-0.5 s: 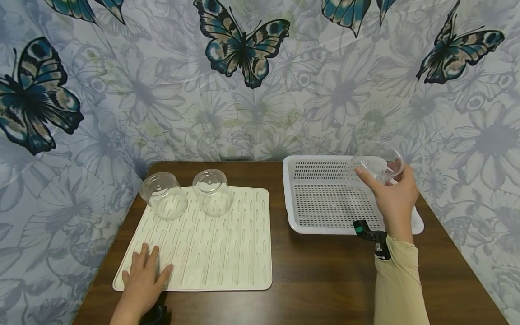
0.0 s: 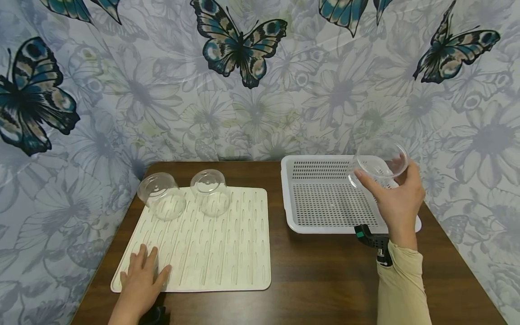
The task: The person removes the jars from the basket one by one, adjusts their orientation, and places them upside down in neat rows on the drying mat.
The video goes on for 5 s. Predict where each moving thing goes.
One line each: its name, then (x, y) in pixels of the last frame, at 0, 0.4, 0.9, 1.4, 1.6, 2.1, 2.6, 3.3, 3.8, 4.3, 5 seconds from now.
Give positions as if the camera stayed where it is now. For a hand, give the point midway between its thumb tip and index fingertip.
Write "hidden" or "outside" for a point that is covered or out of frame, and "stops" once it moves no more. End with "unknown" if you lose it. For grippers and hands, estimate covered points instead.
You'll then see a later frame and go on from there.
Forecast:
clear plastic jar: (376, 166) (368, 164) (335, 176) (320, 178) (312, 180) (307, 181) (298, 183) (291, 184) (288, 188) (290, 199) (288, 205)
left hand: (160, 260) (167, 252) (187, 224) (211, 206) (221, 201) (243, 191) (266, 184) (273, 183) (267, 189) (263, 199) (259, 202)
right hand: (377, 164) (367, 165) (336, 175) (315, 178) (306, 181) (299, 179) (286, 181) (279, 183) (280, 195) (326, 192) (311, 200)

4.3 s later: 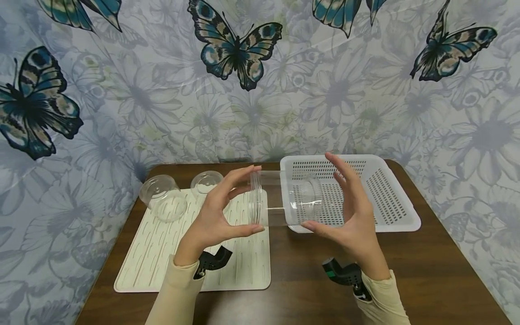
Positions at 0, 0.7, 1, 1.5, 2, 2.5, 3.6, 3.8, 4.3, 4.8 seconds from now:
clear plastic jar: (285, 198) (283, 204) (283, 202) (289, 198) (290, 196) (285, 192) (260, 181) (255, 181) (249, 190) (249, 194)
left hand: (259, 198) (255, 202) (253, 199) (209, 195) (178, 225) (165, 248) stops
right hand: (319, 190) (305, 199) (305, 198) (311, 195) (313, 192) (307, 189) (261, 177) (253, 177) (243, 182) (238, 187)

